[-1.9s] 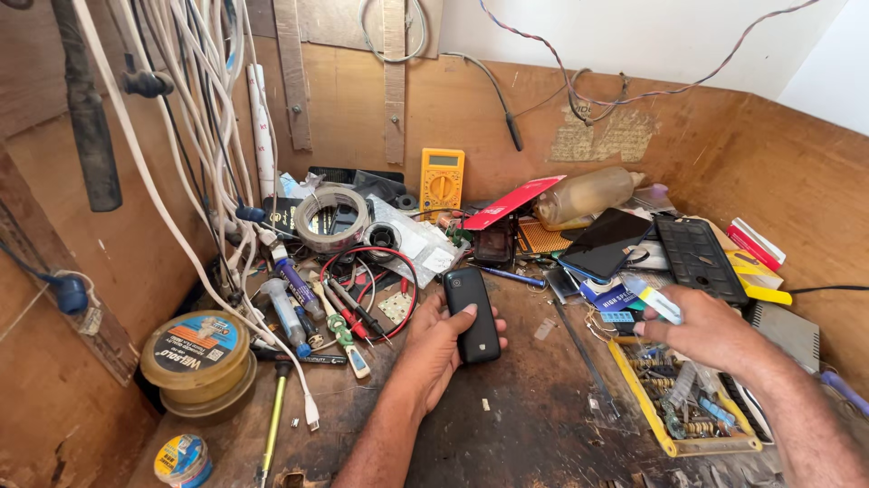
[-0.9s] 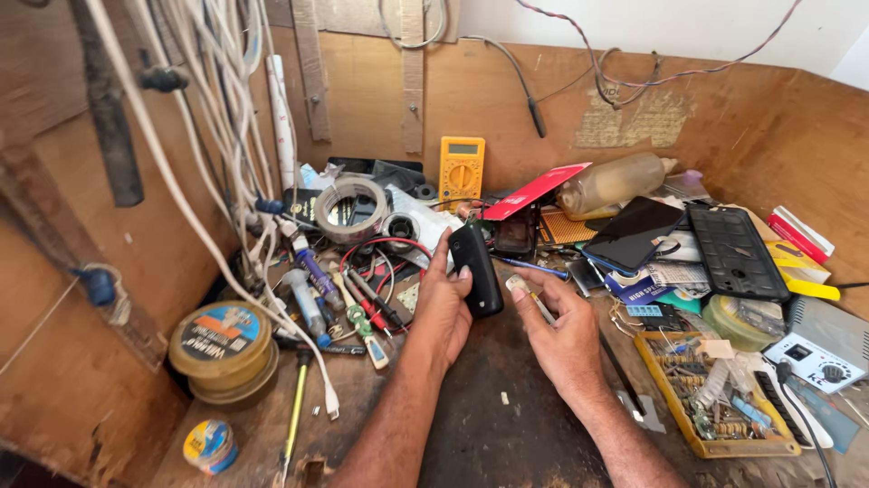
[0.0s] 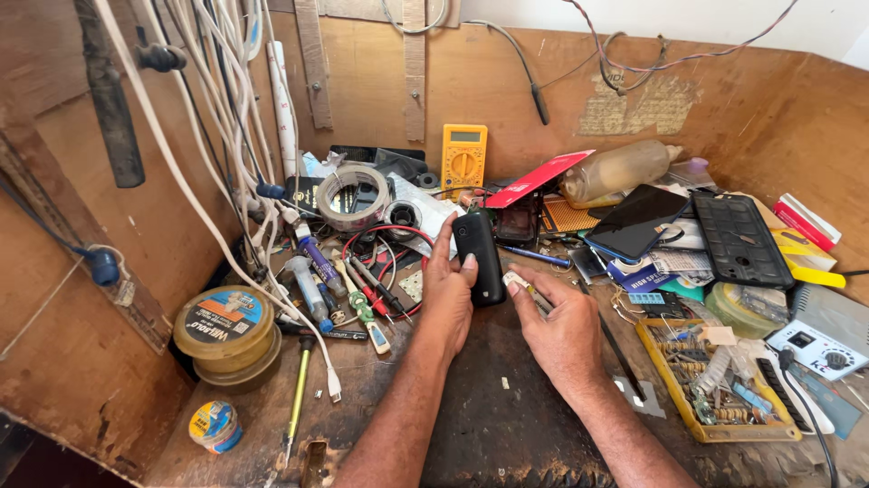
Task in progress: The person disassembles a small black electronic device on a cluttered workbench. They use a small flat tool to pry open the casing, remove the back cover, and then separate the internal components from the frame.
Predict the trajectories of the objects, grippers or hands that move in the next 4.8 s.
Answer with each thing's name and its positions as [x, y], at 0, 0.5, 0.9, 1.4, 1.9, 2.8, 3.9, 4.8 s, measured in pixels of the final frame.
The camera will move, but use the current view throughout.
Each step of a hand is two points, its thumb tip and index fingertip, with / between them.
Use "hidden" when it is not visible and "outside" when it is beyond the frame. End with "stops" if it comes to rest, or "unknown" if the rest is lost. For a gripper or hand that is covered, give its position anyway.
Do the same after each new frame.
small black keypad phone: [479, 258] [477, 260] [490, 257] [484, 260] [487, 257] [481, 257] [485, 241] [497, 251]
black phone back cover: [481, 258] [482, 261] [499, 256] [487, 258] [491, 259] [476, 261] [500, 233] [546, 262]
small yellow and silver utility knife: [531, 294] [535, 306] [560, 289] [560, 276] [552, 291] [517, 276] [540, 272] [581, 262]
left hand: [477, 259]/[455, 214] [476, 260]/[451, 218] [481, 253]/[466, 239] [471, 236]/[481, 223] [495, 244]/[470, 227] [498, 242]/[454, 216] [500, 250]/[469, 206] [484, 231]/[496, 197]
right hand: [513, 286]/[516, 267] [519, 301]/[522, 280] [539, 278]/[549, 257] [546, 268]/[550, 258] [534, 290]/[538, 269] [517, 296]/[517, 268] [504, 271]/[523, 269] [567, 263]/[590, 257]

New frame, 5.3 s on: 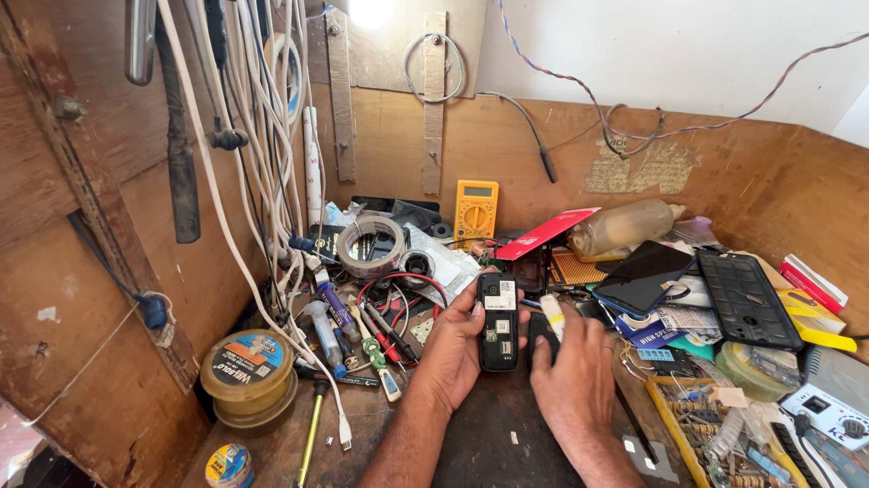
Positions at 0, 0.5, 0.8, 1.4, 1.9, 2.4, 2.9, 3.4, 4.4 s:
small black keypad phone: [498, 323] [489, 315] [488, 314] [481, 308] [480, 307] [474, 307] [471, 306] [463, 310] [466, 303]
black phone back cover: [539, 339] [532, 346] [528, 350] [534, 333] [539, 318] stops
small yellow and silver utility knife: [555, 319] [529, 330] [532, 330] [544, 332] [548, 319] [515, 336] [507, 335] [497, 340] [500, 336]
left hand: [485, 303]/[495, 269] [468, 295]/[478, 265] [465, 296]/[476, 265] [477, 292]/[476, 278] [490, 294]/[464, 274] [486, 295]/[459, 260] [483, 295]/[457, 262] [476, 298]/[452, 266] [485, 303]/[450, 259]
right hand: [541, 342]/[568, 310] [519, 345]/[543, 317] [539, 346]/[545, 332] [533, 333]/[555, 327] [547, 326]/[554, 324] [508, 335]/[509, 315] [498, 332]/[498, 312] [488, 336]/[488, 316] [498, 338]/[496, 317]

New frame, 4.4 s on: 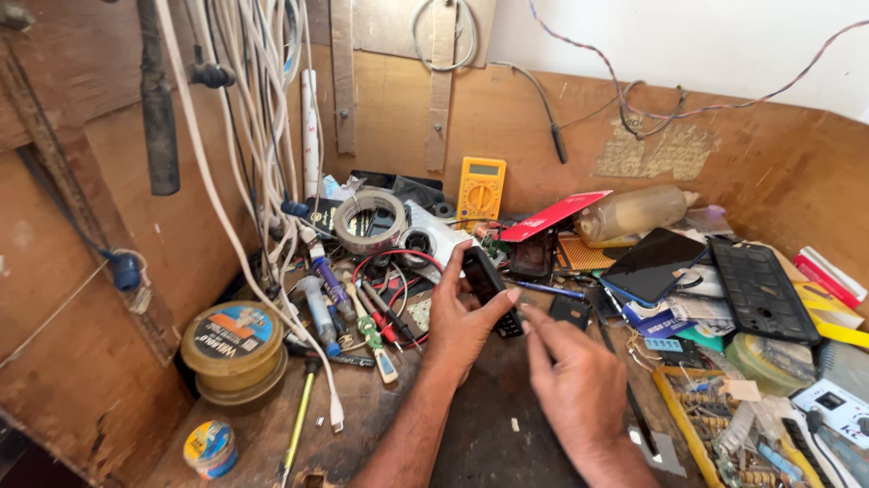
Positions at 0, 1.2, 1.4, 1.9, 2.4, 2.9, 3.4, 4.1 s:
small black keypad phone: [492, 291] [492, 272] [493, 275] [495, 278] [492, 284] [496, 287] [504, 280] [502, 280]
small yellow and silver utility knife: [532, 331] [554, 316] [548, 320] [554, 327] [560, 335] [562, 344] [569, 339] [561, 340]
left hand: [515, 292]/[474, 241] [511, 268]/[462, 229] [511, 272]/[462, 231] [513, 277]/[469, 231] [513, 283]/[456, 241] [517, 288]/[488, 250] [527, 281]/[489, 238] [527, 280]/[491, 238]
right hand: [530, 333]/[528, 309] [539, 309]/[541, 291] [532, 315]/[537, 294] [536, 324]/[534, 301] [540, 332]/[543, 309] [541, 336]/[544, 312] [552, 331]/[554, 307] [552, 337]/[550, 318]

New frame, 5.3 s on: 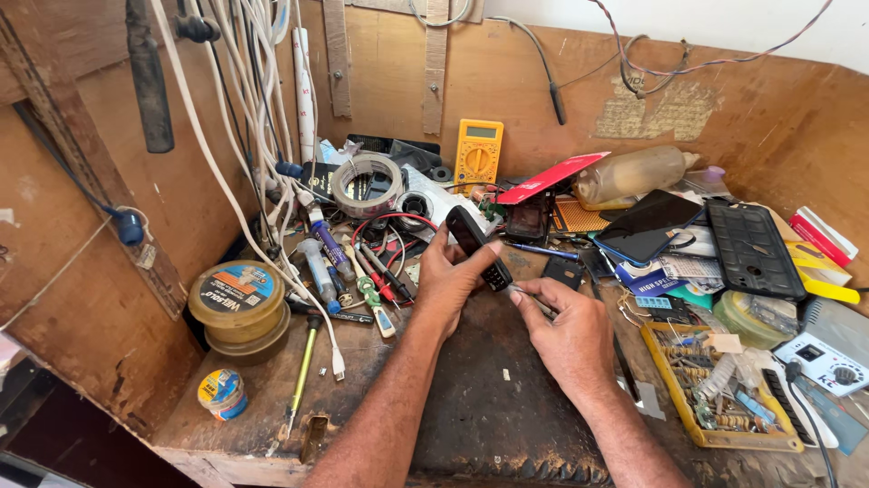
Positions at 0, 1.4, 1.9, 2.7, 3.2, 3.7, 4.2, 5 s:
small black keypad phone: [478, 249] [506, 245] [508, 243] [471, 241] [483, 235] [475, 231] [480, 234] [479, 236]
small yellow and silver utility knife: [535, 302] [546, 269] [548, 254] [534, 271] [532, 269] [541, 269] [543, 277] [541, 279]
left hand: [495, 247]/[473, 222] [526, 278]/[489, 195] [526, 278]/[489, 192] [500, 250]/[469, 214] [461, 227]/[466, 208] [470, 218]/[460, 203] [474, 217]/[475, 212] [477, 219]/[474, 213]
right hand: [517, 300]/[521, 290] [535, 263]/[538, 247] [538, 248]/[540, 235] [522, 265]/[525, 250] [519, 264]/[521, 247] [529, 265]/[531, 252] [525, 268]/[527, 252] [523, 270]/[523, 253]

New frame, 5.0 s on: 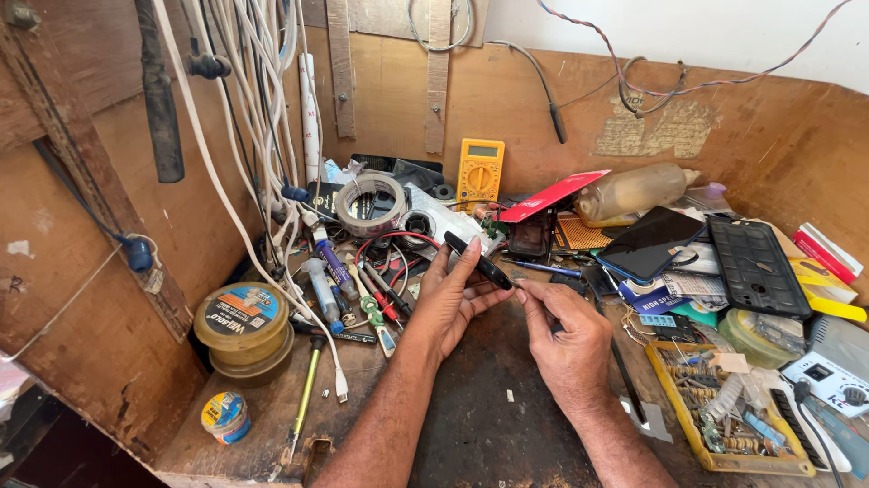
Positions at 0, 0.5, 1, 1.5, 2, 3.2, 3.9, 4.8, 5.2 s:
small black keypad phone: [478, 260] [479, 263] [477, 262] [472, 260] [476, 261] [496, 264] [500, 274] [497, 273] [491, 267]
small yellow and silver utility knife: [539, 305] [540, 309] [540, 312] [541, 310] [538, 313] [537, 302] [546, 326] [528, 291] [511, 285]
left hand: [475, 243]/[473, 236] [484, 250]/[461, 235] [492, 260]/[441, 230] [493, 263]/[440, 222] [498, 267]/[447, 220] [513, 263]/[478, 219] [515, 265]/[484, 215] [513, 266]/[482, 217] [507, 264]/[473, 222]
right hand: [521, 296]/[521, 279] [522, 297]/[525, 286] [521, 300]/[520, 295] [522, 298]/[525, 291] [518, 303]/[521, 295] [522, 293]/[527, 290] [531, 311]/[534, 307] [522, 293]/[521, 293] [513, 301]/[519, 302]

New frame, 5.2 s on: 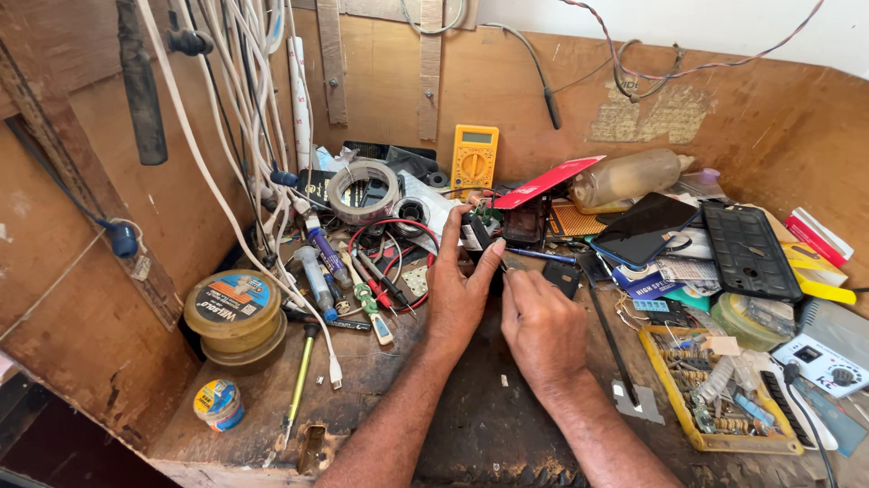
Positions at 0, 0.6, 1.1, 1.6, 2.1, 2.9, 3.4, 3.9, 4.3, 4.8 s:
small yellow and silver utility knife: [505, 267] [538, 283] [547, 291] [535, 301] [533, 297] [511, 254] [513, 255] [513, 256] [509, 248] [495, 221]
left hand: [501, 246]/[467, 205] [475, 239]/[444, 211] [477, 239]/[447, 212] [497, 255]/[451, 213] [511, 274]/[450, 213] [495, 275]/[460, 194] [494, 277]/[468, 197] [499, 275]/[470, 196] [500, 274]/[472, 200] [507, 271]/[470, 194]
right hand: [507, 283]/[513, 284] [521, 271]/[526, 269] [510, 283]/[529, 276] [514, 288]/[512, 275] [524, 291]/[520, 271] [506, 252]/[504, 247] [504, 252]/[506, 235] [501, 251]/[504, 232] [499, 245]/[503, 231] [491, 219]/[494, 210]

